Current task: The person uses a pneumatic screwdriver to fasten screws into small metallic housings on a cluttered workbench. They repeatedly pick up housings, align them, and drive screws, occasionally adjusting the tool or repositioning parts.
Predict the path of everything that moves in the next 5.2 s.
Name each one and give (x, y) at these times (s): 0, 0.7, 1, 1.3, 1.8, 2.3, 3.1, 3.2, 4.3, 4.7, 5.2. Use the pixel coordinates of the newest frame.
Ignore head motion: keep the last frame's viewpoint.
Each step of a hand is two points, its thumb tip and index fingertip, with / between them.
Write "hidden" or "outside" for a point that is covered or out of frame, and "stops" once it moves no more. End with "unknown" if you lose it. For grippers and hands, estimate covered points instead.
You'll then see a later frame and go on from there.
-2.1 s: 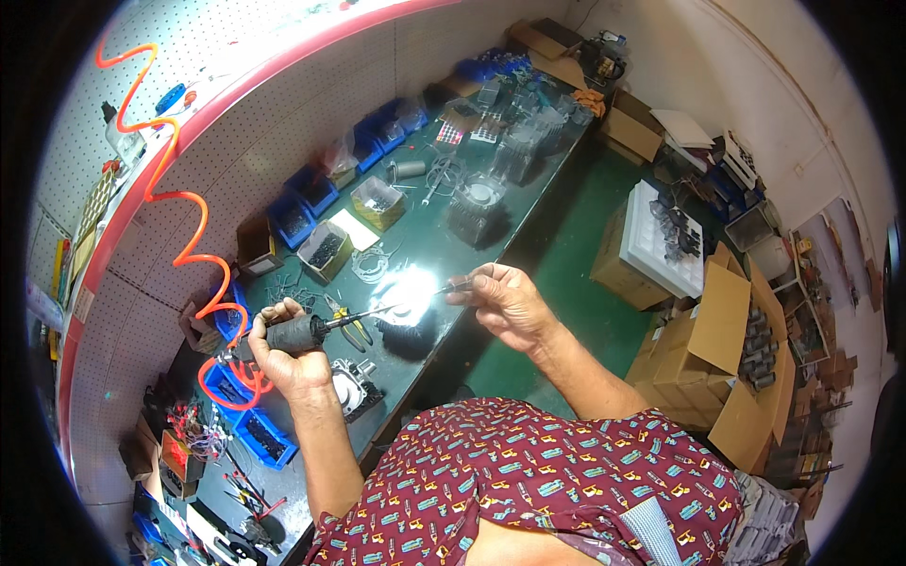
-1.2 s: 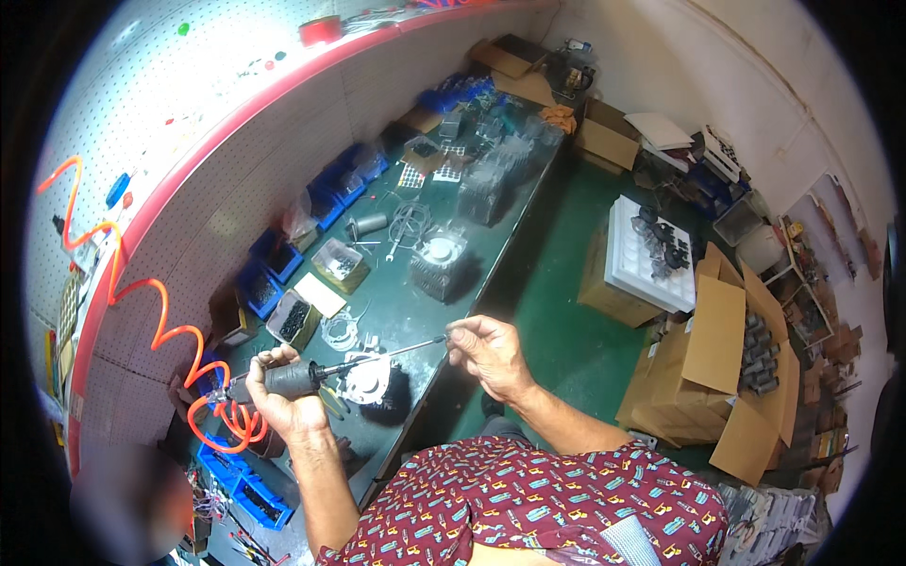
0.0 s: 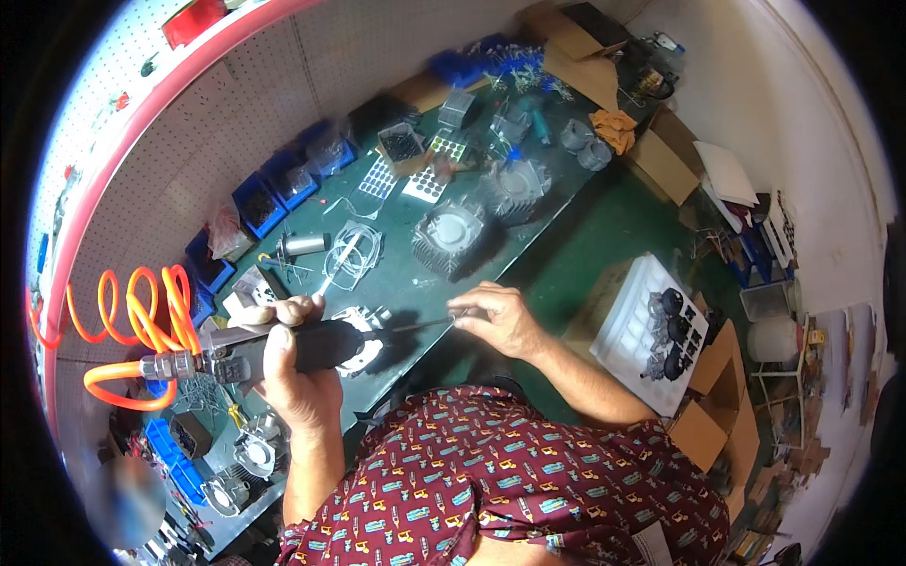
black pneumatic screwdriver with orange coiled hose: (294, 350) (397, 241) (405, 246) (427, 239) (460, 228) (460, 233) (452, 237) (452, 237) (457, 252) (456, 252) (457, 241)
finned metal housing with white center: (452, 235) (434, 247) (434, 250) (442, 242) (433, 254) (434, 256) (439, 250) (438, 249) (434, 261) stops
left hand: (281, 337)/(261, 313) (413, 213)/(403, 209) (421, 218)/(406, 218) (450, 216)/(427, 210) (475, 208)/(446, 193) (469, 213)/(456, 211) (471, 218)/(451, 209) (471, 218)/(450, 209) (464, 230)/(464, 229) (463, 229)/(445, 224) (461, 217)/(451, 222)
right hand: (461, 323)/(453, 305) (457, 243)/(440, 244) (453, 253)/(439, 252) (456, 217)/(449, 206) (442, 227)/(441, 215) (437, 226)/(437, 221) (445, 220)/(445, 215) (445, 219)/(446, 214) (438, 231)/(438, 229) (437, 225)/(436, 226) (437, 223)/(434, 224)

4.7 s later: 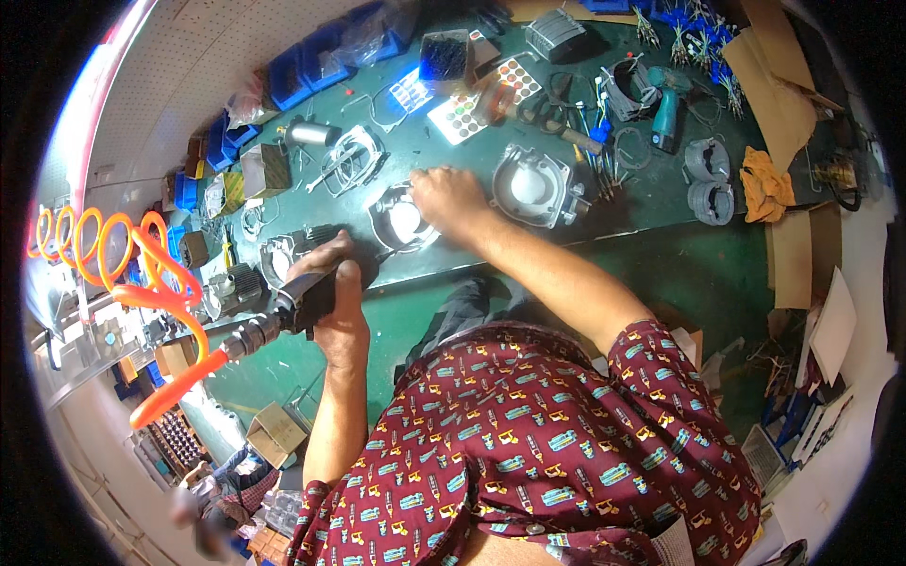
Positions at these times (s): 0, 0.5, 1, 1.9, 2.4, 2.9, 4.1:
black pneumatic screwdriver with orange coiled hose: (313, 299) (306, 296) (303, 291) (271, 323) (275, 336) (277, 332) (301, 300)
finned metal housing with white center: (405, 218) (402, 214) (402, 210) (366, 238) (363, 242) (366, 240) (401, 212)
left hand: (349, 266)/(331, 252) (342, 257)/(327, 259) (339, 256)/(317, 251) (264, 307)/(256, 302) (268, 316)/(264, 321) (271, 313)/(267, 315) (337, 265)/(312, 257)
right hand: (419, 191)/(424, 187) (421, 188)/(423, 183) (422, 188)/(423, 180) (372, 218)/(384, 204) (367, 224)/(380, 209) (373, 221)/(386, 206) (413, 231)/(394, 228)

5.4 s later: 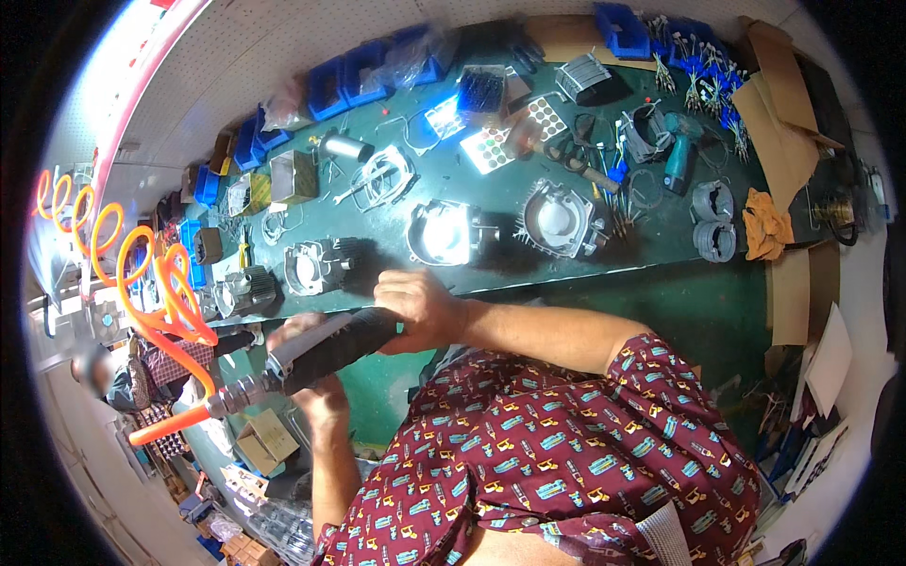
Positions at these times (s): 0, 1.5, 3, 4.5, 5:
black pneumatic screwdriver with orange coiled hose: (328, 350) (367, 284) (298, 316) (298, 334) (305, 334)
finned metal housing with white center: (446, 233) (441, 233) (436, 234) (433, 235) (410, 257)
left hand: (337, 378)/(312, 327) (409, 268)/(398, 256) (342, 287)/(324, 276) (331, 302)/(308, 295) (334, 307)/(313, 299)
right hand: (378, 351)/(391, 313) (460, 210)/(451, 202) (442, 251)/(439, 246) (444, 248)/(442, 245) (434, 192)/(434, 187)

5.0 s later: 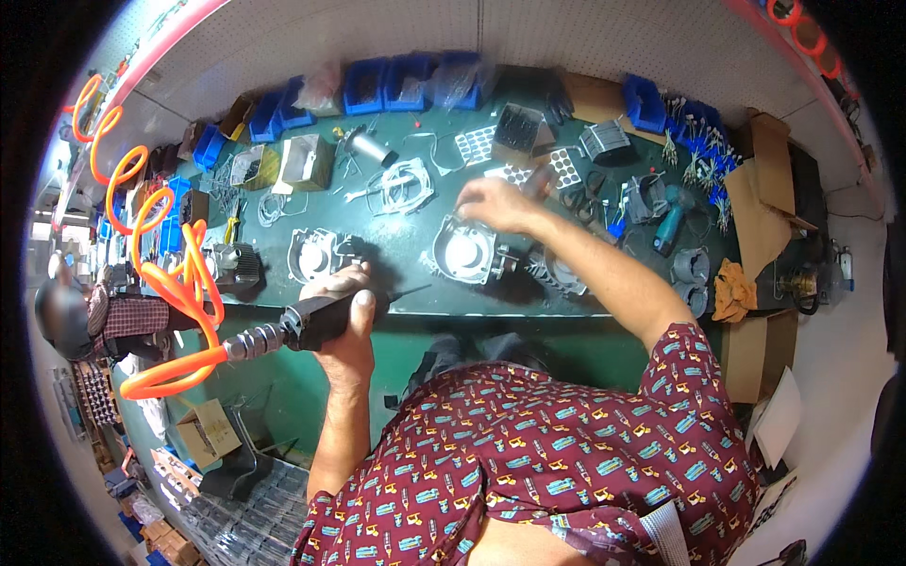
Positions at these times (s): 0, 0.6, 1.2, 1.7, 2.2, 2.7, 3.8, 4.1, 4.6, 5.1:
black pneumatic screwdriver with orange coiled hose: (326, 318) (362, 268) (356, 261) (356, 259) (350, 260) (353, 262) (345, 271) stops
left hand: (364, 297)/(342, 284) (410, 259)/(399, 247) (392, 250)/(378, 245) (396, 251)/(379, 245) (385, 249)/(371, 246) (392, 252)/(378, 245) (383, 259)/(373, 256) stops
right hand: (461, 212)/(460, 208) (447, 215)/(446, 219) (414, 240)/(410, 241) (404, 244)/(402, 243) (414, 245)/(404, 240) (413, 256)/(409, 246) (468, 259)/(460, 251) (467, 263)/(460, 256) (469, 264)/(463, 262) (456, 256)/(456, 252)

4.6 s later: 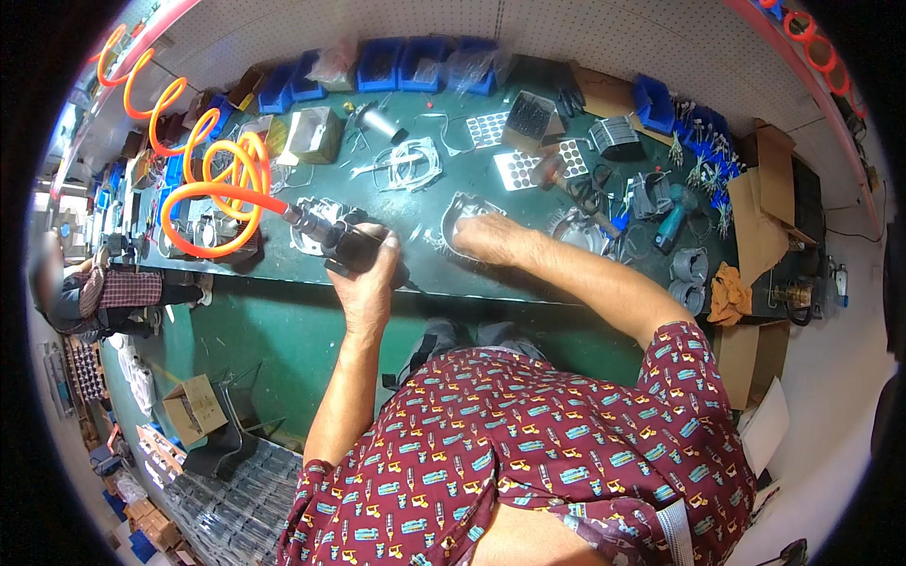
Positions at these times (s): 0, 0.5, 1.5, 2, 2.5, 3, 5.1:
black pneumatic screwdriver with orange coiled hose: (351, 246) (348, 247) (324, 305) (311, 304) (349, 243) (388, 224) (353, 241)
left hand: (391, 238)/(380, 233) (388, 240)/(376, 233) (356, 304)/(352, 298) (341, 306)/(336, 299) (387, 253)/(381, 245) (426, 231)/(423, 229) (395, 254)/(386, 244)
right hand: (472, 248)/(466, 246) (460, 239)/(461, 235) (419, 243)/(426, 240) (425, 240)/(429, 240) (398, 249)/(401, 247) (451, 237)/(445, 230) (465, 244)/(464, 240)

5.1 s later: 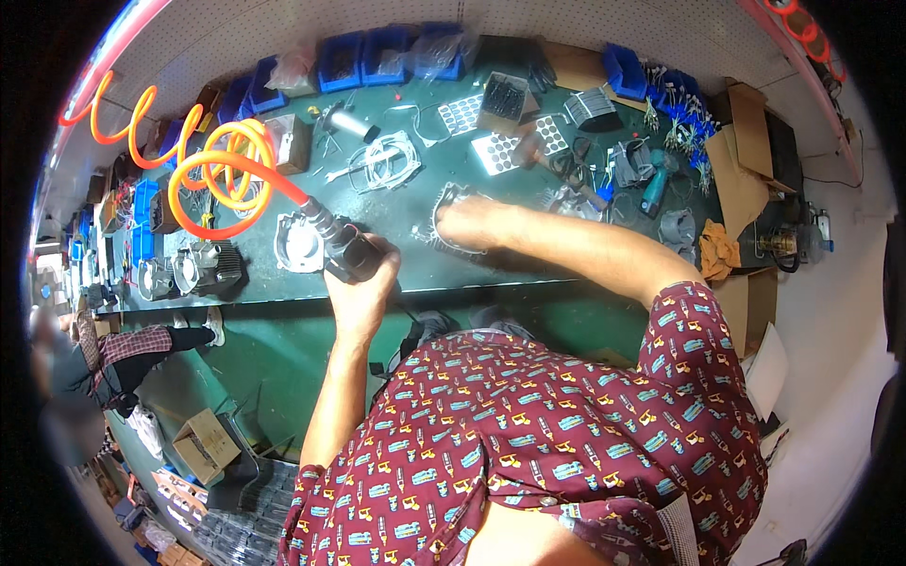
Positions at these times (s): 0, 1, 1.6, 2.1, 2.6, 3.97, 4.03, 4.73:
black pneumatic screwdriver with orange coiled hose: (350, 250) (364, 249) (368, 235) (324, 142) (291, 148) (380, 235) stops
finned metal housing with white center: (463, 221) (464, 221) (470, 224) (470, 224) hidden (441, 222) stops
left hand: (395, 257)/(384, 249) (405, 251)/(397, 244) (403, 240)/(399, 241) (377, 186)/(363, 168) (356, 165)/(325, 136) (428, 226)/(418, 203) (427, 225)/(416, 208) (423, 229)/(415, 211)
right hand: (458, 235)/(456, 230) (461, 240)/(457, 238) (425, 263)/(403, 245) (354, 196)/(347, 187) (323, 194)/(322, 175) (460, 199)/(457, 201) stops

